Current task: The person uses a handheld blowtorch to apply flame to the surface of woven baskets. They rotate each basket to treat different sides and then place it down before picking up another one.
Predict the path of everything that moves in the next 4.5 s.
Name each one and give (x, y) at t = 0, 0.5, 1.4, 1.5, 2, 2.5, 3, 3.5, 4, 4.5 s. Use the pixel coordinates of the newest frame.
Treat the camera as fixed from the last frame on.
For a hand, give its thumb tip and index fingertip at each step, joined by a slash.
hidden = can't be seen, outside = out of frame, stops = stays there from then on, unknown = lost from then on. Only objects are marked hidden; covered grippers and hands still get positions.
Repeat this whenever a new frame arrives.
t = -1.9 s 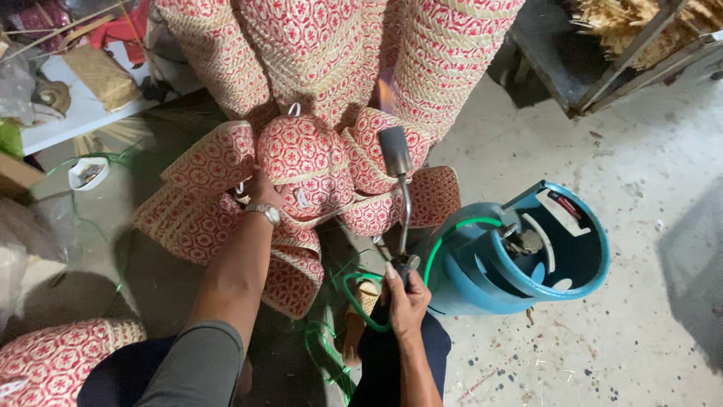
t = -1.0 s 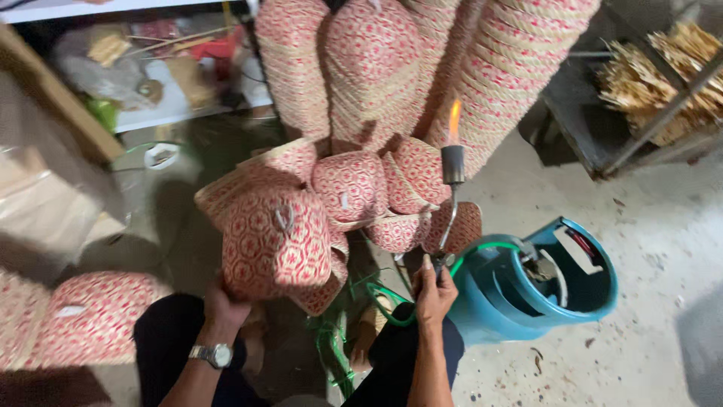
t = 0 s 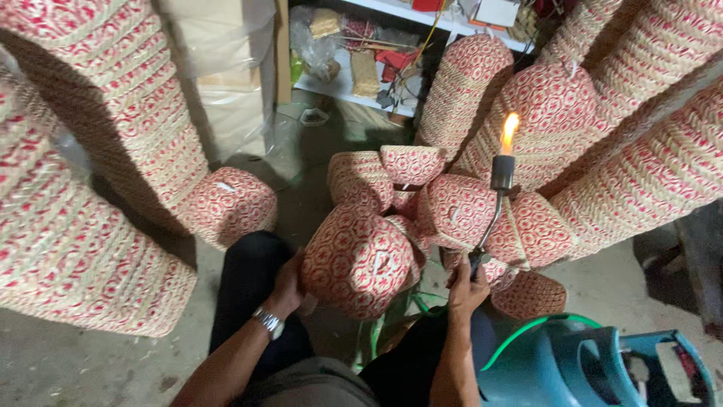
red-patterned woven basket with white loop: (356, 261) (369, 249) (397, 265) (394, 263) (391, 280) (374, 198) (335, 135) (325, 133) (333, 145) (336, 157)
gas blowtorch with green hose: (491, 226) (503, 220) (524, 244) (522, 246) (508, 257) (523, 254) (432, 265) (430, 262) (445, 262) (463, 257)
left hand: (302, 249)/(320, 251) (313, 238)/(331, 237) (354, 258)/(368, 254) (347, 250)/(367, 252) (336, 268)/(354, 266) (312, 212)/(331, 204) (275, 163)/(297, 149) (264, 151)/(285, 139) (266, 143)/(287, 136) (267, 132)/(279, 136)
right hand: (466, 257)/(460, 270) (473, 262)/(469, 276) (490, 284)/(479, 297) (489, 285)/(479, 297) (481, 300)/(471, 307) (498, 307)/(487, 316) (445, 319)/(453, 323) (446, 316)/(448, 325) (461, 310)/(461, 331) (483, 310)/(481, 332)

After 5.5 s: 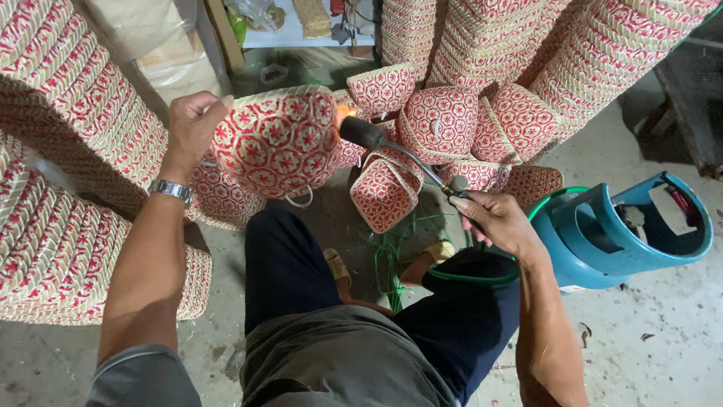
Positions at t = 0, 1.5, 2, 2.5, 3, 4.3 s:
red-patterned woven basket with white loop: (275, 141) (273, 122) (290, 117) (274, 108) (280, 121) (301, 143)
gas blowtorch with green hose: (420, 165) (413, 163) (401, 179) (407, 173) (395, 184) (415, 144)
left hand: (228, 101)/(225, 120) (200, 129)/(215, 125) (212, 139)/(235, 129) (208, 137)/(226, 124) (241, 133)/(251, 121) (254, 151)/(260, 147)
right hand: (459, 202)/(457, 219) (451, 203)/(457, 225) (438, 217)/(444, 235) (438, 214)/(443, 229) (417, 220)/(424, 229) (453, 183)/(455, 188)

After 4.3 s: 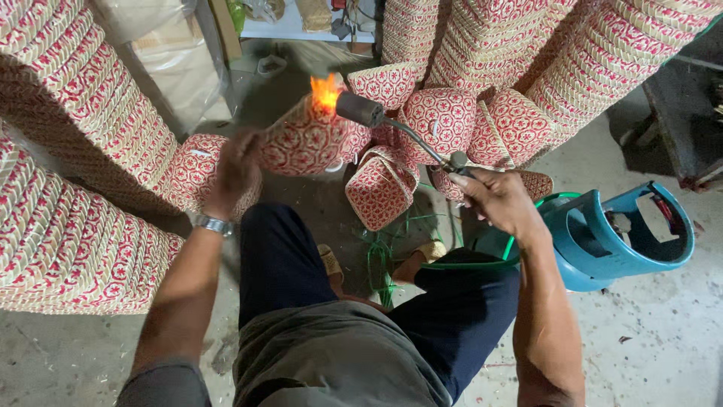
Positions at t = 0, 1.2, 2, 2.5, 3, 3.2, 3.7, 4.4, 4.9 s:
red-patterned woven basket with white loop: (305, 136) (282, 91) (309, 95) (280, 83) (268, 70) (277, 75) (294, 92) (332, 123) (325, 118)
gas blowtorch with green hose: (420, 141) (392, 180) (406, 146) (407, 153) (421, 145) (420, 144) (429, 130) (398, 111) (426, 120)
left hand: (258, 141)/(264, 137) (253, 129)/(260, 122) (279, 136)/(287, 134) (288, 149)/(289, 139) (269, 157)/(274, 144) (274, 164)/(274, 154) (276, 179)/(278, 170) (304, 198)/(306, 195) (307, 195)/(307, 190)
right hand: (457, 180)/(457, 186) (428, 209)/(432, 225) (434, 189)/(440, 200) (441, 193)/(444, 194) (456, 187)/(457, 189) (455, 183)/(453, 181) (458, 170)/(458, 175) (428, 148)/(436, 158) (440, 162)/(446, 168)

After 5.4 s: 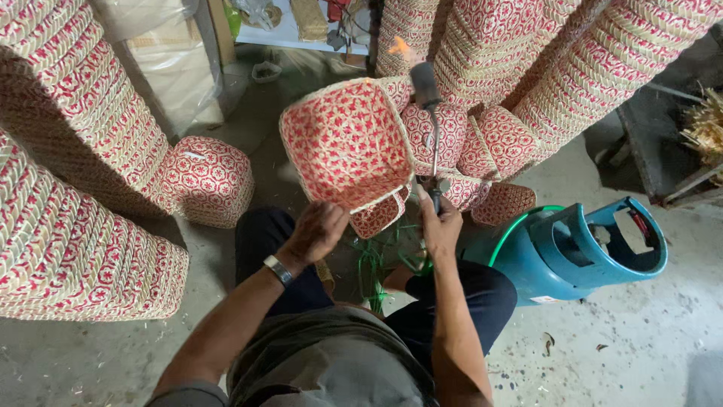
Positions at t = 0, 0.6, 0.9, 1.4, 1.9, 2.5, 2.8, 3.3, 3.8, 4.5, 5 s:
red-patterned woven basket with white loop: (347, 145) (366, 195) (379, 214) (356, 187) (341, 166) (326, 162) (326, 163) (320, 153) (338, 143) (312, 120) (292, 118)
gas blowtorch with green hose: (435, 141) (453, 146) (450, 141) (425, 153) (354, 203) (357, 187) (392, 167) (401, 173) (359, 180) (364, 192) (350, 203)
left hand: (342, 222)/(346, 212) (368, 243)/(356, 209) (323, 214)/(316, 189) (319, 213)/(319, 200) (314, 204)/(315, 192) (305, 199)/(292, 173) (303, 200)/(289, 170) (301, 197)/(293, 175) (320, 196)/(328, 189) (301, 177)/(299, 166) (283, 175)/(279, 165)
right hand: (421, 191)/(421, 210) (430, 196)/(434, 202) (437, 195)/(444, 206) (432, 203)/(428, 207) (381, 235)/(378, 222) (387, 227)/(390, 213) (404, 209)/(414, 205) (417, 215)/(426, 219) (378, 211)/(386, 206) (386, 222)/(393, 212) (374, 227)/(384, 214)

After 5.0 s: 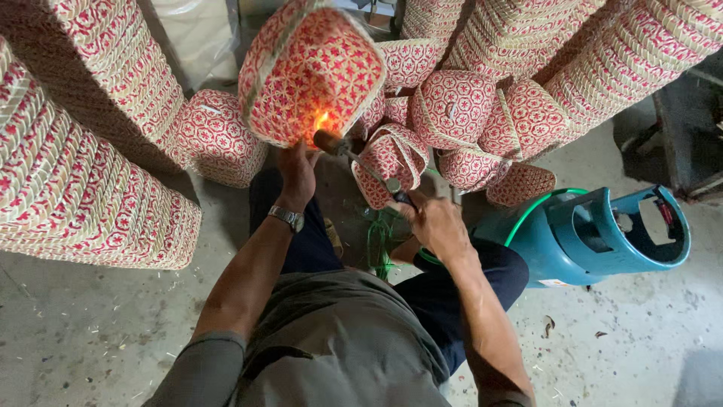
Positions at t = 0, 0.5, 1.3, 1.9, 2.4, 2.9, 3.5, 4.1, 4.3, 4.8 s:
red-patterned woven basket with white loop: (312, 77) (277, 73) (320, 109) (330, 89) (331, 95) (347, 118) (372, 126) (386, 125) (387, 122) (348, 116)
gas blowtorch with green hose: (373, 175) (402, 158) (413, 151) (436, 177) (441, 181) (436, 166) (437, 159) (414, 174) (428, 179) (449, 175)
left hand: (299, 140)/(295, 128) (298, 138)/(295, 136) (317, 162)/(318, 153) (302, 127)/(302, 118) (292, 115)/(292, 110) (301, 123)/(295, 147) (331, 128)/(323, 149) (342, 129)/(344, 136) (341, 129)/(344, 132) (307, 125)/(303, 149)
right hand: (396, 203)/(408, 190) (418, 203)/(428, 192) (425, 193)/(439, 193) (456, 222)/(466, 221) (456, 218)/(465, 214) (452, 205)/(464, 206) (441, 200)/(452, 202) (430, 206)/(443, 202) (436, 207)/(451, 209) (468, 223)/(473, 229)

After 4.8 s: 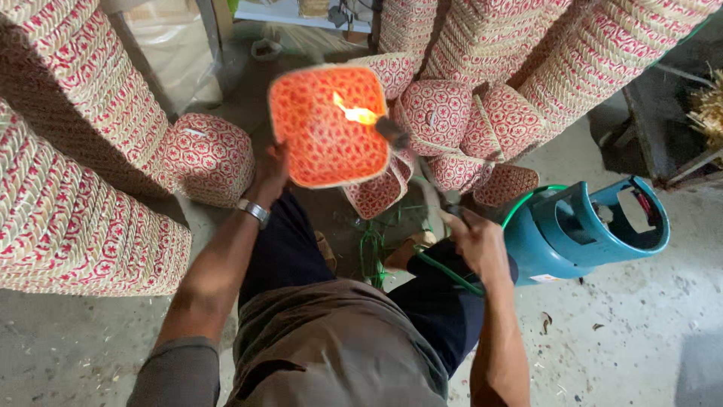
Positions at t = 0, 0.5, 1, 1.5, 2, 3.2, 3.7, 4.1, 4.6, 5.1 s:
red-patterned woven basket with white loop: (329, 125) (298, 87) (303, 99) (307, 103) (308, 116) (302, 144) (280, 123) (268, 102) (271, 88) (274, 82)
gas blowtorch with green hose: (426, 172) (430, 183) (447, 176) (445, 164) (448, 165) (430, 159) (425, 152) (433, 153) (412, 162) (390, 190)
left hand: (289, 137)/(287, 160) (241, 85)/(241, 101) (245, 72)/(233, 82) (269, 57)/(257, 44) (284, 60)/(310, 37) (278, 104)/(281, 111) (216, 84)/(228, 87) (187, 90)/(210, 77) (194, 96)/(217, 82) (206, 104)/(229, 87)
right hand: (447, 216)/(453, 222) (462, 221)/(462, 244) (474, 214)/(473, 237) (472, 208)/(471, 232) (478, 214)/(475, 237) (466, 198)/(465, 218) (469, 196)/(468, 217) (470, 200)/(468, 220) (450, 209)/(452, 231) (429, 221)/(427, 229)

